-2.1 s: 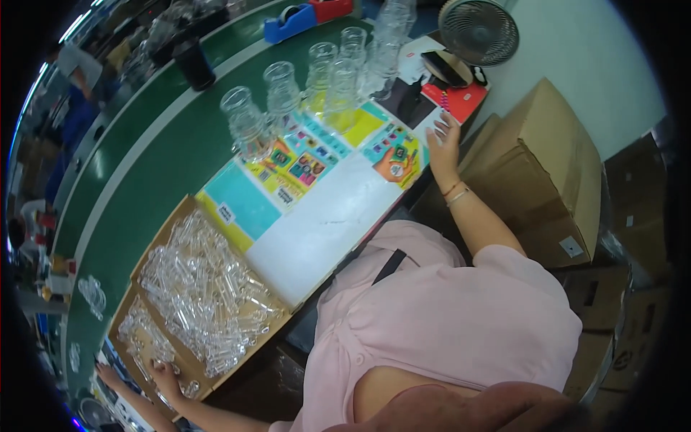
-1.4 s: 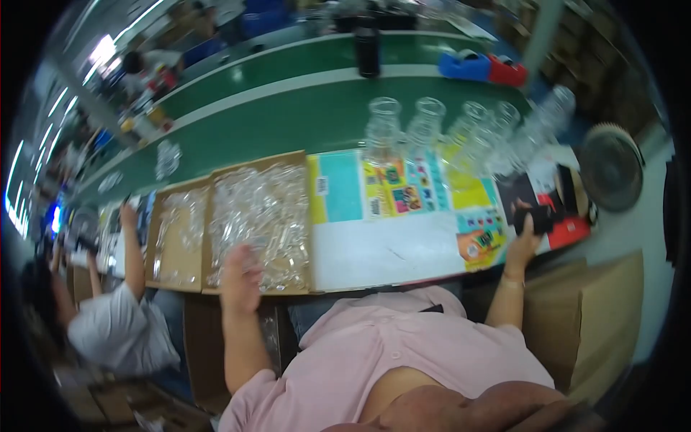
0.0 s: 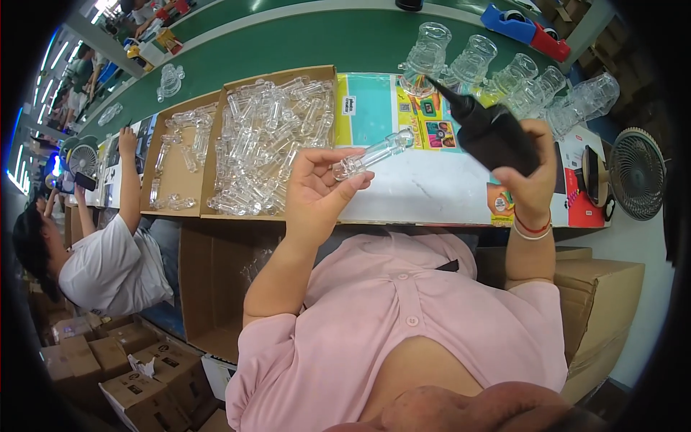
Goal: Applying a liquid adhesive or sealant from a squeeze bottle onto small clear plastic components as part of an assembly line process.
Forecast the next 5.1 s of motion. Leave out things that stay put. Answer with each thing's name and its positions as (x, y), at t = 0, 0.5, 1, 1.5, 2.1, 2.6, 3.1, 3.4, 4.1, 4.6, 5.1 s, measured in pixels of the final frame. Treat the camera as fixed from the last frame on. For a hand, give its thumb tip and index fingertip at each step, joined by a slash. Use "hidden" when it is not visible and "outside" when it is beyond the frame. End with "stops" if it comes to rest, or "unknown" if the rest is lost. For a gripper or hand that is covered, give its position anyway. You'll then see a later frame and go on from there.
black squeeze bottle: (492, 134) (512, 124) (504, 171) (491, 201) (480, 199) (487, 183) (478, 223) (462, 253) (451, 260) (455, 248) (480, 136)
small clear plastic arm: (374, 153) (404, 162) (408, 174) (406, 172) (401, 165) (399, 166) (396, 164) (387, 176) (382, 184) (381, 183) (389, 166)
left hand: (363, 181)/(344, 157) (393, 194)/(373, 166) (395, 208)/(373, 183) (394, 212)/(369, 185) (392, 207)/(362, 180) (391, 206)/(365, 183) (388, 201)/(376, 178) (383, 201)/(374, 171) (391, 206)/(374, 165) (386, 200)/(365, 164) (387, 166)/(377, 141)
right hand: (493, 172)/(516, 129) (554, 123)/(532, 136) (546, 175)/(513, 136) (499, 213)/(507, 167) (483, 204)/(493, 168) (508, 197)/(499, 147) (466, 237)/(504, 201) (454, 286)/(494, 240) (452, 274)/(481, 265) (442, 281)/(483, 244) (506, 124)/(493, 119)

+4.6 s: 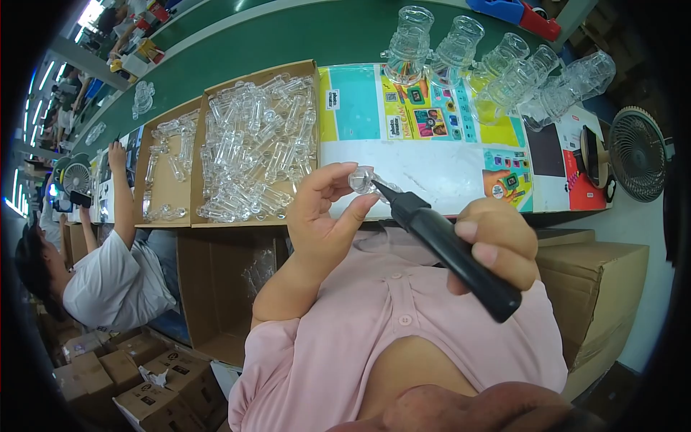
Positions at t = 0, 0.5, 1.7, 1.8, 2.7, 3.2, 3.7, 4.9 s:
black squeeze bottle: (451, 253) (475, 127) (474, 150) (476, 143) (462, 237) (471, 195) (478, 216) (443, 277)
small clear plastic arm: (369, 183) (378, 162) (348, 123) stops
small clear plastic arm: hidden hidden (320, 137) (371, 156) (383, 173) (389, 181) (375, 190) (361, 214)
left hand: (376, 201)/(351, 164) (376, 163)/(364, 137) (318, 149)/(307, 132) (354, 170)/(345, 148) (369, 216)/(351, 192) (371, 221)/(356, 202) (366, 224)/(361, 203) (369, 235)/(351, 196)
right hand: (437, 290)/(480, 254) (503, 111)/(489, 106) (489, 134)/(478, 139) (496, 128)/(481, 128) (460, 267)/(489, 202) (497, 205)/(480, 154) (481, 229)/(493, 171) (447, 285)/(477, 289)

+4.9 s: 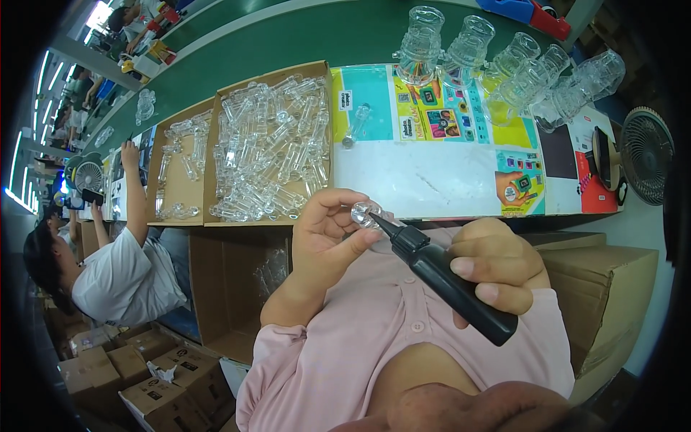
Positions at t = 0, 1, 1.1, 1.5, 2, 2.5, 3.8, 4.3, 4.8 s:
black squeeze bottle: (448, 279) (450, 139) (447, 138) (547, 144) (568, 157) (574, 164) stops
small clear plastic arm: (370, 215) (362, 196) (359, 195) (349, 190) (412, 176) (462, 185) (595, 208) (502, 174) (385, 211)
clear plastic figure body: (420, 45) (420, 45) (420, 45) (420, 45) (420, 45) (420, 45) (408, 47) (360, 71) (301, 190)
left hand: (378, 236)/(361, 197) (354, 217)/(337, 199) (350, 212)/(330, 192) (342, 191)/(324, 172) (408, 169)/(392, 152) (464, 174)/(448, 176) (418, 77)/(387, 45) (365, 101)/(351, 79) (301, 258)/(287, 175)
right hand: (454, 287)/(484, 291) (486, 132)/(464, 137) (475, 126)/(457, 130) (557, 145)/(545, 134) (569, 163)/(561, 148) (555, 188)/(535, 160) (608, 209)/(613, 193) (526, 158)/(512, 132) (397, 187)/(373, 154)

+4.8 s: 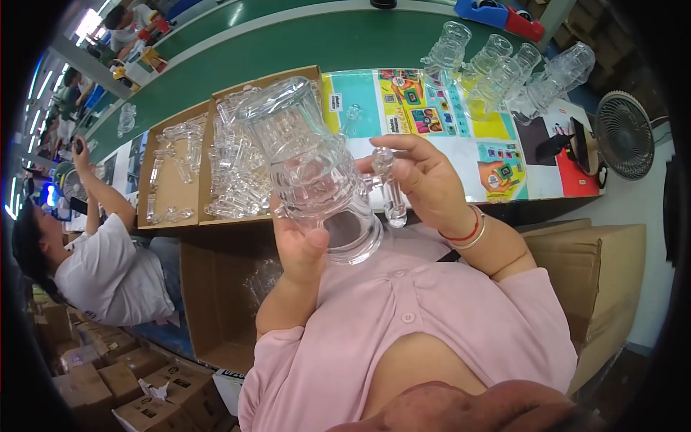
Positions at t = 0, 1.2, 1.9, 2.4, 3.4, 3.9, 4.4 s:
small clear plastic arm: (390, 189) hidden (383, 171) hidden hidden hidden hidden
clear plastic figure body: (313, 171) (444, 274) (309, 157) (421, 229) (397, 217) (402, 208) (387, 186)
left hand: (316, 236)/(292, 166) (404, 281)/(416, 218) (334, 213)/(321, 150) (393, 246)/(383, 209) (377, 263)/(360, 168) (382, 250)/(384, 178) (379, 230)/(372, 163)
right hand: (401, 163)/(375, 140) (475, 230)/(406, 214) (412, 124)/(364, 121) (417, 187)/(393, 170) (367, 190)/(356, 148) (369, 185)/(349, 163) (368, 187)/(346, 173)

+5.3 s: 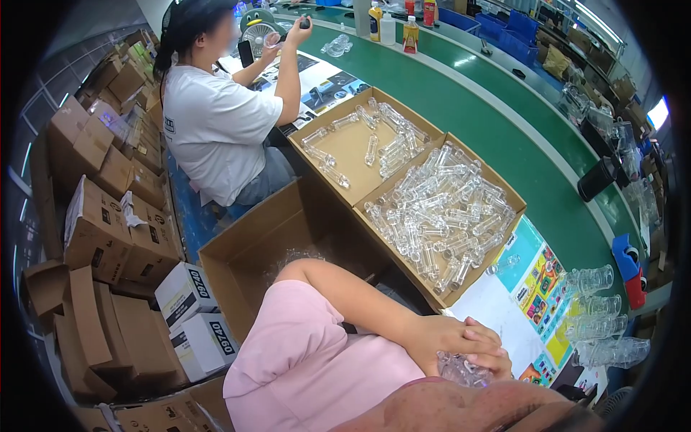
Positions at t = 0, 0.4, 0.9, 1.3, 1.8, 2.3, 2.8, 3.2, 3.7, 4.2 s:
small clear plastic arm: (503, 266) (503, 266) (503, 266) (503, 266) (503, 266) (503, 266) (503, 266) (503, 266) (518, 305) (512, 362)
small clear plastic arm: hidden hidden hidden hidden hidden hidden (465, 338) (427, 304) (446, 313) (472, 345)
clear plastic figure body: (464, 369) (488, 348) (486, 376) (458, 394) (459, 398) (494, 330) (494, 326) (445, 279) (478, 287) (505, 331)
left hand: (443, 390)/(500, 351) (455, 365)/(495, 326) (445, 392)/(505, 344) (434, 397)/(495, 384) (439, 413)/(493, 386) (489, 338)/(497, 307) (475, 349)/(484, 297) (430, 274)/(451, 277) (468, 326)/(466, 272) (487, 370)/(497, 314)
right hand: (490, 353)/(486, 332) (503, 326)/(476, 317) (500, 378)/(476, 361) (475, 404)/(462, 386) (494, 391)/(487, 353) (540, 361)/(539, 332) (482, 366)/(500, 325) (516, 282)/(529, 259) (511, 309)/(521, 295) (511, 366)/(518, 347)

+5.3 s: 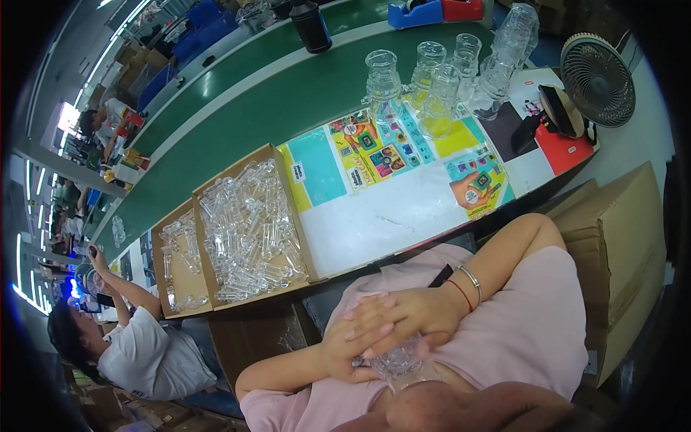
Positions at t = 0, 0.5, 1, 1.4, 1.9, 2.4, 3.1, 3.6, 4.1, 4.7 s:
black squeeze bottle: (526, 132) (526, 132) (526, 132) (526, 132) (526, 132) (526, 132) (526, 132) (526, 132) (526, 132) (475, 184)
small clear plastic arm: hidden (394, 253) (342, 226) (328, 278) (283, 106) (262, 127) (238, 134) stops
small clear plastic arm: hidden (336, 299) (310, 301) (381, 232) (335, 115) (294, 113) (268, 124) stops
clear plastic figure body: (397, 359) (344, 248) (363, 287) (340, 228) (307, 101) (274, 112) (255, 120) stops
small clear plastic arm: hidden hidden hidden hidden hidden hidden hidden hidden (171, 249) (288, 247)
left hand: (386, 375)/(396, 322) (321, 261)/(334, 235) (361, 314)/(370, 319) (324, 255)/(309, 219) (317, 320)/(332, 313) (363, 297)/(358, 259) (358, 283)/(363, 262) (195, 273)/(183, 269) (169, 268)/(166, 258) (290, 259)/(283, 247)
right hand: (426, 361)/(374, 355) (357, 185)/(328, 218) (379, 262)/(364, 251) (371, 228)/(357, 208) (330, 99)/(329, 96) (284, 102)/(294, 90) (368, 206)/(343, 215) (441, 219)/(434, 199) (530, 142)/(556, 139) (458, 189)/(465, 171)

